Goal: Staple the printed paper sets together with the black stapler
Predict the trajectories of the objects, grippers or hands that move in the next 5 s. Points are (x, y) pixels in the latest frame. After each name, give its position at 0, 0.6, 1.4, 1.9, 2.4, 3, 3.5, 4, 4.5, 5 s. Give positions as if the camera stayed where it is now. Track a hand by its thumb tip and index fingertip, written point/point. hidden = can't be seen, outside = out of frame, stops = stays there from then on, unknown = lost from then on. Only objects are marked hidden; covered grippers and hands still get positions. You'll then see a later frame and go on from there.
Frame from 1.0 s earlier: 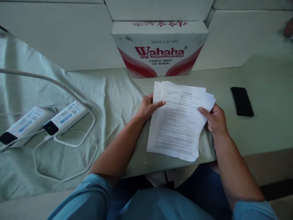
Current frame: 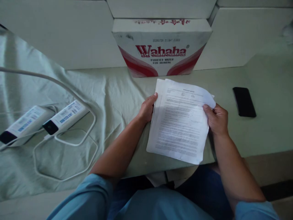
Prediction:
stack of printed paper sheets: (180, 120) (179, 120) (179, 118) (178, 116) (178, 117) (175, 96) (197, 84) (187, 112) (191, 99) (196, 105)
left hand: (157, 92)/(164, 98) (161, 94)/(165, 100) (157, 93)/(162, 97) (153, 92)/(162, 98) (161, 94)/(167, 97) (146, 85)/(150, 84) (147, 93)/(147, 84) (157, 109)/(156, 104) (156, 101)/(155, 103) (159, 105)/(158, 101)
right hand: (203, 106)/(202, 106) (202, 105)/(201, 106) (207, 102)/(208, 105) (204, 101)/(205, 104) (204, 102)/(206, 105) (216, 106)/(203, 99) (209, 116)/(211, 110) (201, 124)/(203, 118) (202, 120)/(204, 111) (210, 117)/(211, 110)

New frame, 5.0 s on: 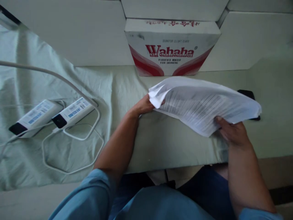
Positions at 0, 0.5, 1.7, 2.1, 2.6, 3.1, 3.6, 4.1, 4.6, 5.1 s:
stack of printed paper sheets: (201, 105) (191, 130) (186, 137) (185, 136) (186, 136) (182, 136) (191, 132) (183, 124) (189, 120) (185, 123)
left hand: (165, 104)/(163, 100) (167, 98)/(168, 97) (167, 104)/(169, 105) (163, 102)/(175, 95) (164, 104)/(177, 99) (164, 105)/(177, 98) (160, 90)/(167, 100) (168, 97)/(166, 101) (163, 92)/(166, 97) (167, 96)/(169, 101)
right hand: (215, 117)/(216, 111) (224, 118)/(213, 110) (196, 108)/(198, 114) (197, 107)/(198, 114) (197, 107)/(198, 114) (196, 108)/(196, 114) (208, 105)/(207, 111) (203, 106)/(205, 107) (215, 103)/(212, 106) (207, 103)/(205, 104)

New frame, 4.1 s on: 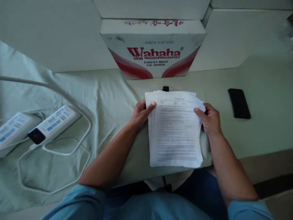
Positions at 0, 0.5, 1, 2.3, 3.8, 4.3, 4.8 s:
stack of printed paper sheets: (175, 128) (180, 124) (176, 128) (175, 128) (186, 113) (193, 109) (188, 128)
left hand: (156, 102)/(156, 105) (151, 97)/(156, 101) (155, 102)/(159, 106) (154, 100)/(160, 110) (153, 113)/(151, 107) (154, 109)/(152, 108) unknown
right hand: (194, 108)/(197, 109) (206, 105)/(204, 107) (198, 106)/(196, 106) (198, 105)/(198, 107) (204, 129)/(207, 122) (204, 122)/(207, 114) (214, 121)/(208, 113)

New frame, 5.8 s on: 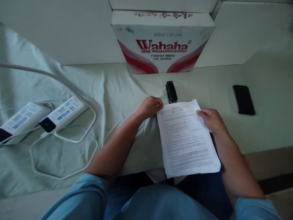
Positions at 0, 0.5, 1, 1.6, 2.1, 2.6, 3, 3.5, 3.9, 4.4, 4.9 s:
stack of printed paper sheets: (188, 138) (184, 135) (184, 135) (188, 133) (182, 122) (189, 115) (180, 119) (178, 119) (185, 114) (177, 118) (177, 119)
black stapler: (172, 92) (172, 91) (172, 92) (172, 83) stops
left hand: (161, 106)/(163, 108) (159, 102)/(173, 96) (160, 106)/(175, 101) (156, 91)/(161, 89) (167, 101)/(157, 104) (161, 93)/(158, 99) (160, 92)/(157, 101) (162, 94)/(157, 104) (159, 92)/(153, 103) (157, 92)/(153, 103) (161, 92)/(158, 104)
right hand: (195, 111)/(198, 117) (194, 109)/(198, 116) (195, 109)/(197, 116) (203, 109)/(200, 112) (202, 104)/(202, 104) (214, 100)/(213, 103) (203, 102)/(202, 106) (203, 102)/(201, 105) (212, 99)/(212, 104) (202, 102)/(201, 106) (201, 102)/(200, 105)

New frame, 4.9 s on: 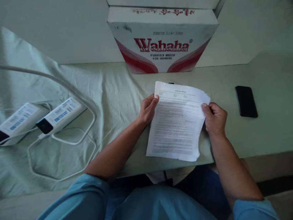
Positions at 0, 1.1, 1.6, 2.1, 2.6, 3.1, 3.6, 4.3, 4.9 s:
stack of printed paper sheets: (176, 121) (174, 89) (197, 107) (196, 101) (183, 144) (186, 142) (183, 141) (183, 138) (183, 138)
black stapler: (171, 83) (171, 83) (171, 83) (171, 83) (171, 83) (171, 83) (171, 83) (172, 93) (171, 94)
left hand: (160, 94)/(157, 106) (146, 86)/(150, 86) (158, 111)/(156, 101) (159, 97)/(154, 107) (170, 120)/(158, 126) (164, 110)/(163, 111) (161, 104)/(163, 105) (159, 103)/(170, 96) (160, 108)/(175, 101)
right hand: (202, 104)/(200, 107) (199, 121)/(198, 113) (212, 125)/(215, 118) unknown

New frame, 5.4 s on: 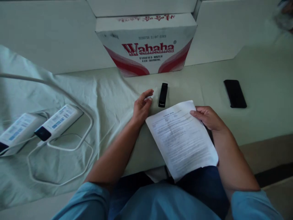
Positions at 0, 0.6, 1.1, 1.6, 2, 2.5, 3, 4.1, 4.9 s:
stack of printed paper sheets: (182, 139) (175, 117) (174, 113) (180, 111) (173, 114) (172, 115) (172, 113) (166, 101) (191, 100)
left hand: (151, 98)/(153, 91) (159, 101)/(156, 104) (145, 91)/(150, 95) (143, 92)/(151, 94) (143, 92)/(151, 94) (144, 92)/(153, 97) (141, 92)/(151, 98) (141, 90)/(145, 90) (152, 110)/(151, 102)
right hand: (189, 111)/(189, 116) (193, 100)/(193, 99) (198, 98)/(199, 102) (203, 96)/(206, 101) (194, 99)/(195, 102) (191, 98)/(192, 101) (196, 96)/(195, 99) (198, 100)/(195, 92) (202, 117)/(206, 106)

